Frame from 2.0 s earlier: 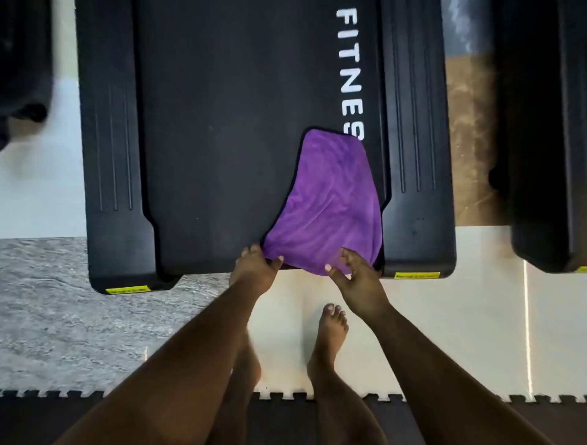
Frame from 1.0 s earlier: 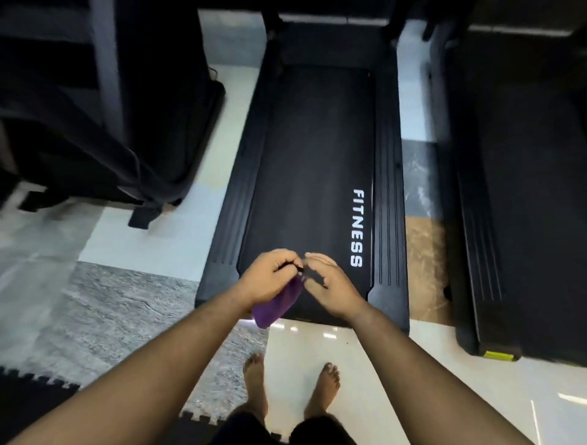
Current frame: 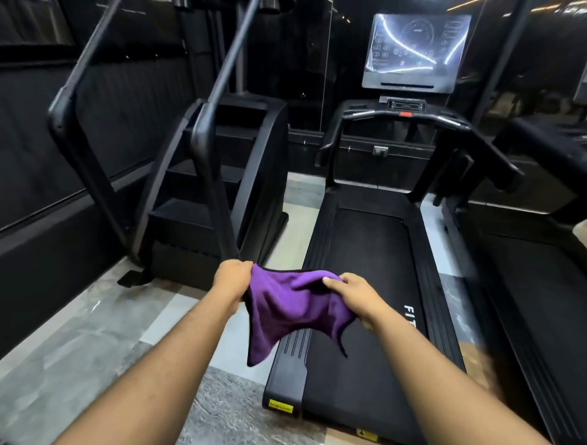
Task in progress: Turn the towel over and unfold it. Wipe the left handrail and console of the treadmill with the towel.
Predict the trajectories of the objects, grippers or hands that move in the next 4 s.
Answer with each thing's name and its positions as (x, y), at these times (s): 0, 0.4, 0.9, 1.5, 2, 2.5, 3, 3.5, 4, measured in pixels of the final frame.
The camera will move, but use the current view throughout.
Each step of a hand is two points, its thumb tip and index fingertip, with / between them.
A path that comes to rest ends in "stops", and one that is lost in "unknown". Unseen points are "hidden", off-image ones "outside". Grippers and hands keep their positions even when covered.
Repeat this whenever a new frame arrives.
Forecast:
purple and dark gray towel: (293, 305) (288, 297) (265, 262) (240, 205) (260, 213) (296, 191) (327, 155) (340, 153) (338, 156)
left hand: (249, 264)/(252, 274) (279, 263)/(286, 253) (260, 234)/(266, 219) (217, 180)/(221, 169) (253, 180)/(257, 182) (282, 172)/(287, 164) (316, 136)/(317, 135) (324, 136)/(330, 130) (322, 136)/(330, 129)
right hand: (323, 280)/(333, 290) (286, 248)/(291, 258) (280, 225)/(277, 221) (253, 192)/(256, 184) (264, 194)/(265, 194) (303, 183)/(309, 175) (327, 125)/(338, 114) (314, 143)/(327, 131) (309, 154)/(313, 147)

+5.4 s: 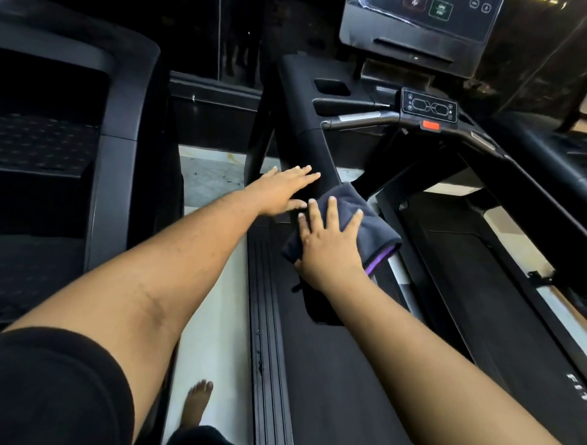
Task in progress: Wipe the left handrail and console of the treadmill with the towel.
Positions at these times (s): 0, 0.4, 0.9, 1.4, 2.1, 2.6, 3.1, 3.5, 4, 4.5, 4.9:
purple and dark gray towel: (349, 234) (329, 211) (333, 218) (341, 267) (338, 240) (321, 198) (311, 179) (305, 157) (307, 157) (319, 200) (321, 209)
left hand: (304, 204)/(316, 172) (297, 193)/(308, 164) (299, 200)/(311, 168) (310, 230)/(317, 195) (297, 183)/(307, 159) (296, 164)/(304, 141) (284, 159)/(296, 133) (288, 141)/(298, 124) (292, 144)/(299, 126) (299, 172)/(306, 151) (293, 180)/(299, 156)
right hand: (295, 255)/(303, 210) (297, 232)/(303, 189) (295, 250)/(298, 207) (313, 285)/(324, 238) (291, 273)/(293, 234) (289, 221)/(290, 183) (276, 207)/(278, 186) (283, 178)/(287, 144) (285, 182)/(288, 150) (291, 226)/(291, 194) (292, 236)/(293, 195)

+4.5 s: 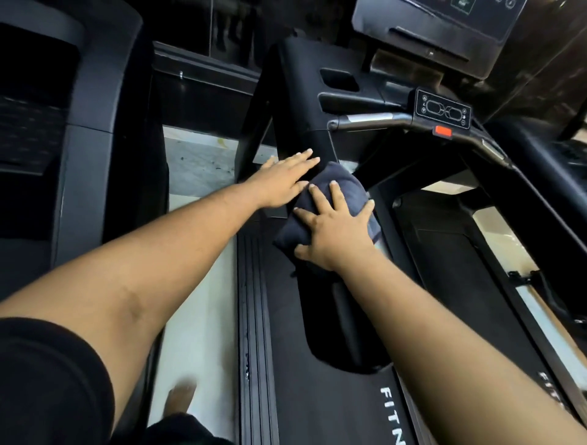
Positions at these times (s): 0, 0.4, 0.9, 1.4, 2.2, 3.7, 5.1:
purple and dark gray towel: (328, 218) (332, 231) (316, 160) (314, 151) (312, 123) (306, 109) (309, 85)
left hand: (305, 181)/(315, 156) (298, 190)/(306, 162) (291, 135)/(298, 116) (285, 119)/(297, 100) (291, 100)/(302, 84) (281, 88)/(293, 74) (301, 60)/(309, 51)
right hand: (295, 248)/(295, 208) (296, 261)/(299, 211) (286, 181)/(293, 143) (274, 175)/(279, 149) (284, 141)/(292, 107) (282, 131)/(294, 98) (286, 96)/(292, 81)

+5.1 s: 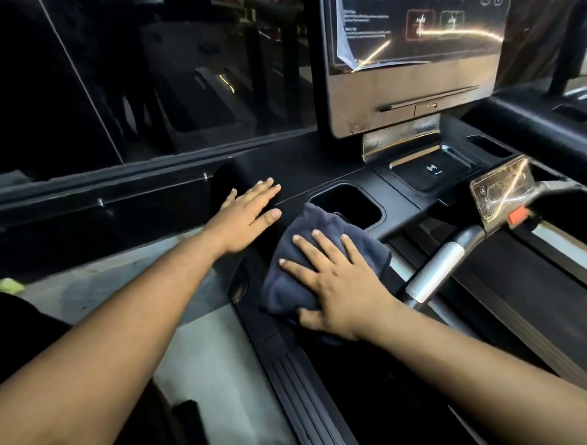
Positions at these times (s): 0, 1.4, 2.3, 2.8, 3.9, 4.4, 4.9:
purple and dark gray towel: (319, 264) (345, 189) (331, 221) (361, 230) (346, 182) (344, 184) (345, 212)
left hand: (276, 209)/(276, 184) (305, 215)/(293, 180) (303, 216)/(285, 180) (307, 224)/(289, 185) (316, 211)/(298, 156) (317, 208)/(300, 155) (313, 207)/(306, 161)
right hand: (299, 313)/(285, 260) (335, 198)/(343, 168) (305, 246)/(318, 204) (305, 231)/(334, 239) (317, 210)/(322, 172) (339, 212)/(322, 182) (309, 231)/(326, 235)

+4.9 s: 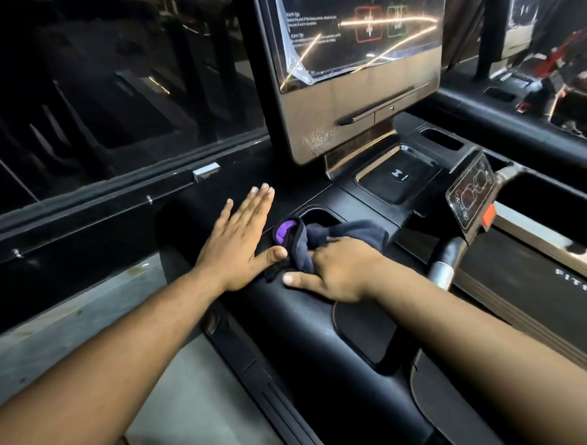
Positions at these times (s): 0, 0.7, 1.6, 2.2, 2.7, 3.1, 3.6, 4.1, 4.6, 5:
purple and dark gray towel: (323, 244) (310, 259) (288, 258) (297, 230) (336, 278) (332, 305) (347, 366) outside outside outside
left hand: (288, 250)/(268, 190) (272, 237)/(265, 186) (230, 195)/(232, 173) (239, 199)/(240, 176) (298, 238)/(286, 204) (264, 268)/(255, 243) (322, 372)/(282, 318) outside outside outside
right hand: (287, 277)/(305, 270) (294, 292)/(296, 257) (256, 286)/(255, 243) (291, 242)/(279, 208) (333, 291)/(315, 256) (325, 356)/(304, 317) outside/(310, 387) outside outside outside

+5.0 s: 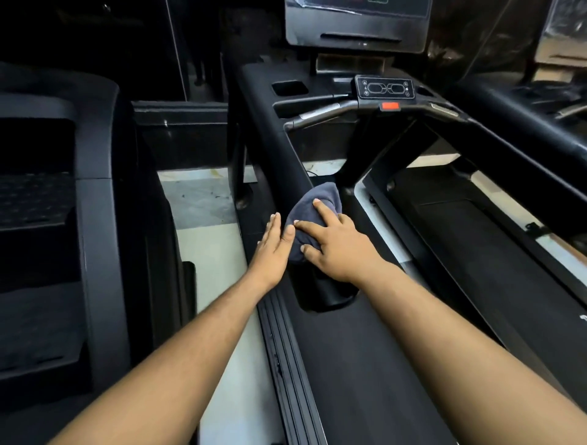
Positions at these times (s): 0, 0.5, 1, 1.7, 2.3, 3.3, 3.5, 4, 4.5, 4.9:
purple and dark gray towel: (314, 220) (341, 275) (379, 347) (355, 269) (352, 267) (349, 247) (326, 211) (325, 214) (320, 194) (324, 192)
left hand: (292, 225)/(277, 215) (315, 282)/(310, 289) (386, 327)/(396, 334) (341, 270)/(323, 232) (344, 266)/(320, 246) (353, 250)/(321, 223) (340, 244)/(317, 222) (367, 217)/(323, 208) (375, 229)/(322, 212) (376, 221)/(321, 205)
right hand: (302, 246)/(295, 219) (321, 324)/(324, 271) (391, 311)/(363, 301) (354, 258)/(355, 233) (340, 266)/(332, 230) (349, 238)/(337, 226) (307, 215)/(300, 186) (324, 208)/(319, 197) (311, 200)/(304, 175) (316, 193)/(317, 169)

